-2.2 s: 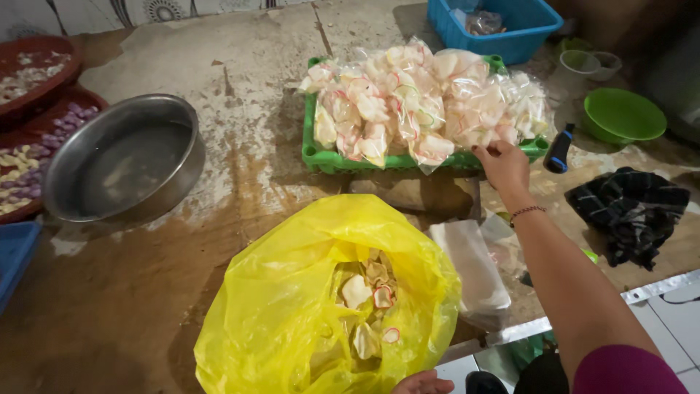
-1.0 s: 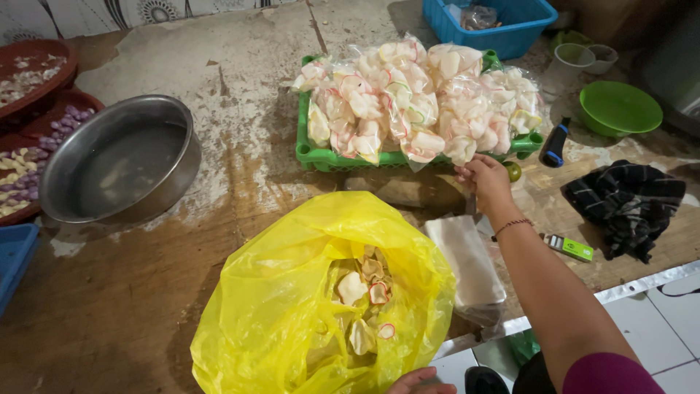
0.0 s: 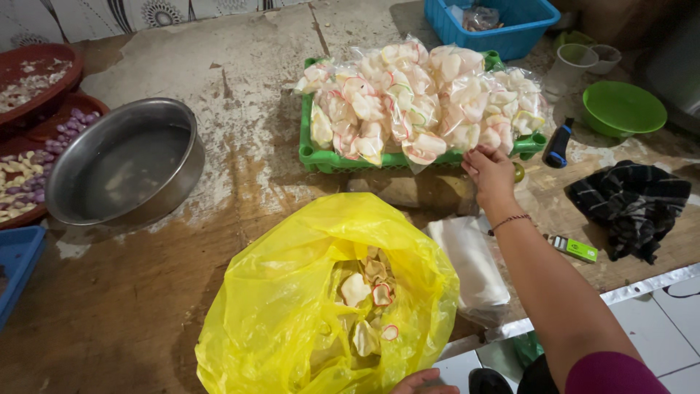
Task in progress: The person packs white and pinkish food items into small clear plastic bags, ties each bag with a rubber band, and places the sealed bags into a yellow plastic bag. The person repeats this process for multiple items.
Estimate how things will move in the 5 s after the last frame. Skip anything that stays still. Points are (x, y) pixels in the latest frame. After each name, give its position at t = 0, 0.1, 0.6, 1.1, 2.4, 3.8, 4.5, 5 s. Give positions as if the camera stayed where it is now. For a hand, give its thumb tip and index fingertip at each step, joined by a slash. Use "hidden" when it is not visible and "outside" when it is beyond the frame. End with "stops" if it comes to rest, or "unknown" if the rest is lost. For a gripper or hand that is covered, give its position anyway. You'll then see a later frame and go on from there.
yellow plastic bag: (326, 300) (326, 300) (326, 300) (326, 300) (326, 300) (339, 272) (334, 297) (334, 297)
small empty clear plastic bag: (498, 233) (498, 233) (498, 233) (498, 233) (498, 233) (499, 239) (440, 307) (403, 295)
clear packet of pink-white crackers: (477, 120) (477, 115) (490, 110) (498, 148) (483, 180) stops
left hand: (436, 369)/(451, 355) (437, 369)/(451, 355) (436, 372)/(450, 355) (426, 383)/(440, 355) outside outside/(316, 379) (458, 366)/(461, 351) (388, 290)/(388, 289)
right hand: (470, 144)/(476, 139) (470, 137)/(476, 134) (517, 87)/(524, 85) (512, 98)/(512, 93) (492, 329)/(485, 291) (598, 307)/(593, 298) (495, 350)/(486, 342) (408, 315)/(414, 295)

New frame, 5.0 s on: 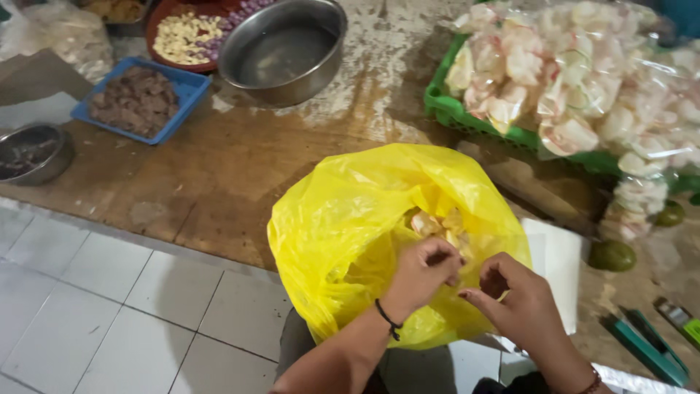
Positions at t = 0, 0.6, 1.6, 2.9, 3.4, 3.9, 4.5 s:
small empty clear plastic bag: (464, 279) (469, 304) (471, 308) (470, 309) (470, 309) (481, 292) (481, 295)
left hand: (458, 261)/(458, 259) (465, 295)/(464, 295) (465, 301)/(455, 299) (465, 304)/(454, 301) (463, 303)/(455, 300) (471, 305)/(465, 291) (466, 319)/(466, 309)
right hand: (467, 295)/(486, 279) (468, 312)/(474, 304) (463, 317)/(465, 310) (466, 319)/(469, 315) (466, 320)/(468, 315) (470, 306)/(470, 297) (464, 323)/(471, 319)

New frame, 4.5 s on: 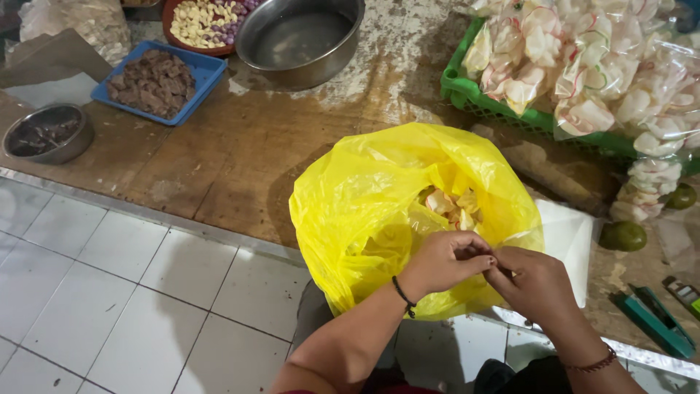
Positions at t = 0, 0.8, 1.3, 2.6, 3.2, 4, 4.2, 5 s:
small empty clear plastic bag: (498, 257) (496, 262) (495, 259) (480, 298) (484, 302) (487, 302) (482, 265) (506, 386)
left hand: (490, 262)/(490, 256) (493, 258)/(493, 259) (487, 258)/(483, 260) (486, 281)/(474, 280) (488, 285)/(476, 283) (485, 281)/(481, 281) (481, 268)/(481, 269) (496, 373)/(489, 377)
right hand: (488, 267)/(493, 265) (476, 277)/(490, 276) (481, 277)/(491, 278) (482, 297)/(484, 299) (483, 303)/(480, 300) (485, 297)/(488, 299) (492, 292)/(501, 286) outside

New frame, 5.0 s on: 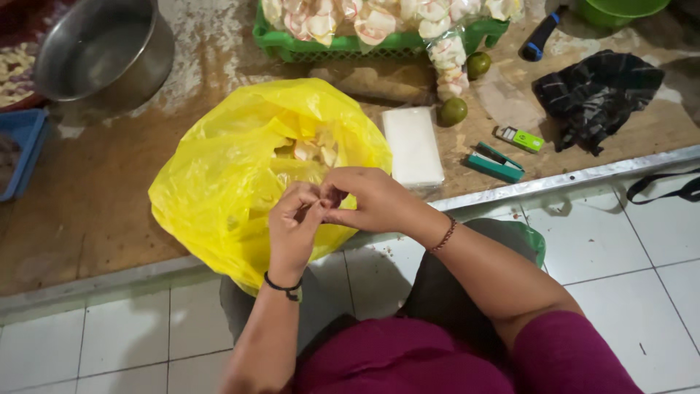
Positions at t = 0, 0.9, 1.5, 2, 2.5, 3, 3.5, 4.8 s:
small empty clear plastic bag: (324, 205) (336, 268) (340, 263) (341, 258) (337, 249) (331, 250) (321, 244) (329, 248)
left hand: (324, 204)/(321, 210) (322, 251)/(315, 248) (325, 245)/(319, 243) (325, 241)/(320, 239) (325, 232)/(325, 232) (319, 233)/(319, 230) (312, 223)/(315, 225) (318, 225)/(316, 230)
right hand: (323, 218)/(328, 200) (331, 261)/(332, 256) (333, 258)/(334, 252) (335, 253)/(334, 246) (328, 242)/(334, 242) (324, 242)/(330, 234) (317, 246)/(318, 227) (325, 239)/(324, 232)

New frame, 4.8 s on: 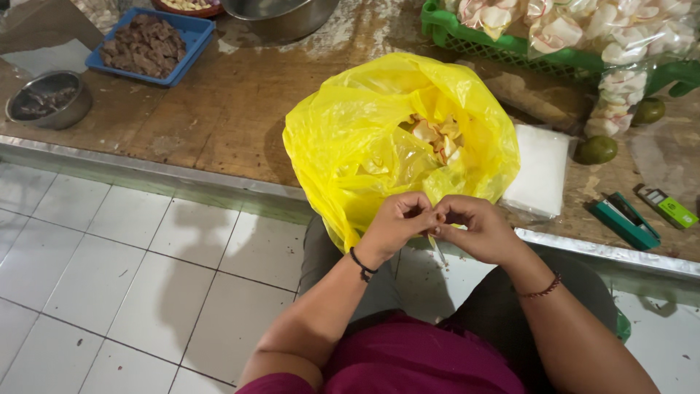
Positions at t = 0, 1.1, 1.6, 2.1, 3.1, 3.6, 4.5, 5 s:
yellow plastic bag: (398, 142) (406, 152) (423, 140) (416, 151) (424, 131) (427, 115) stops
small empty clear plastic bag: (436, 241) (421, 185) (482, 152) (506, 146) (493, 127) (444, 160) (447, 127) (459, 125)
left hand: (435, 216)/(430, 219) (362, 163)/(344, 143) (372, 120)/(379, 95) (324, 114)/(291, 54) (413, 98)/(426, 74) (431, 121)/(440, 120) (443, 117)/(443, 119) (452, 129)/(440, 130)
right hand: (436, 230)/(437, 224) (406, 215)/(401, 201) (509, 147)/(499, 147) (536, 136)/(520, 134) (512, 123)/(508, 123) (471, 164)/(466, 169) (444, 137)/(446, 123) (453, 143)/(452, 131)

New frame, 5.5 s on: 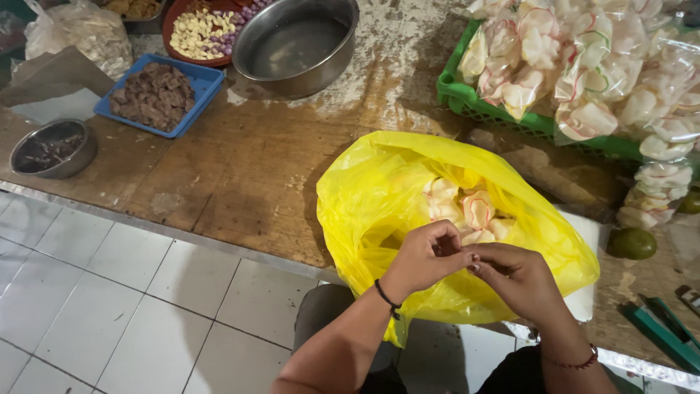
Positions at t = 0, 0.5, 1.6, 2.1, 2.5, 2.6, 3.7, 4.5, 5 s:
small empty clear plastic bag: (470, 256) (467, 254) (461, 273) (461, 275) (496, 270) (510, 256) (444, 266) stops
left hand: (470, 258)/(456, 252) (466, 256)/(458, 251) (462, 270)/(459, 265) (428, 247)/(437, 226) (427, 265)/(437, 260) (427, 256)/(434, 254) (441, 267)/(436, 260) (441, 268)/(439, 260) (444, 267)/(442, 261)
right hand: (474, 267)/(467, 252) (478, 264)/(469, 252) (470, 276)/(466, 267) (541, 256)/(527, 266) (566, 244)/(552, 249) (563, 245)/(560, 237) (439, 280)/(442, 268) (446, 280)/(448, 272) (449, 278)/(450, 272)

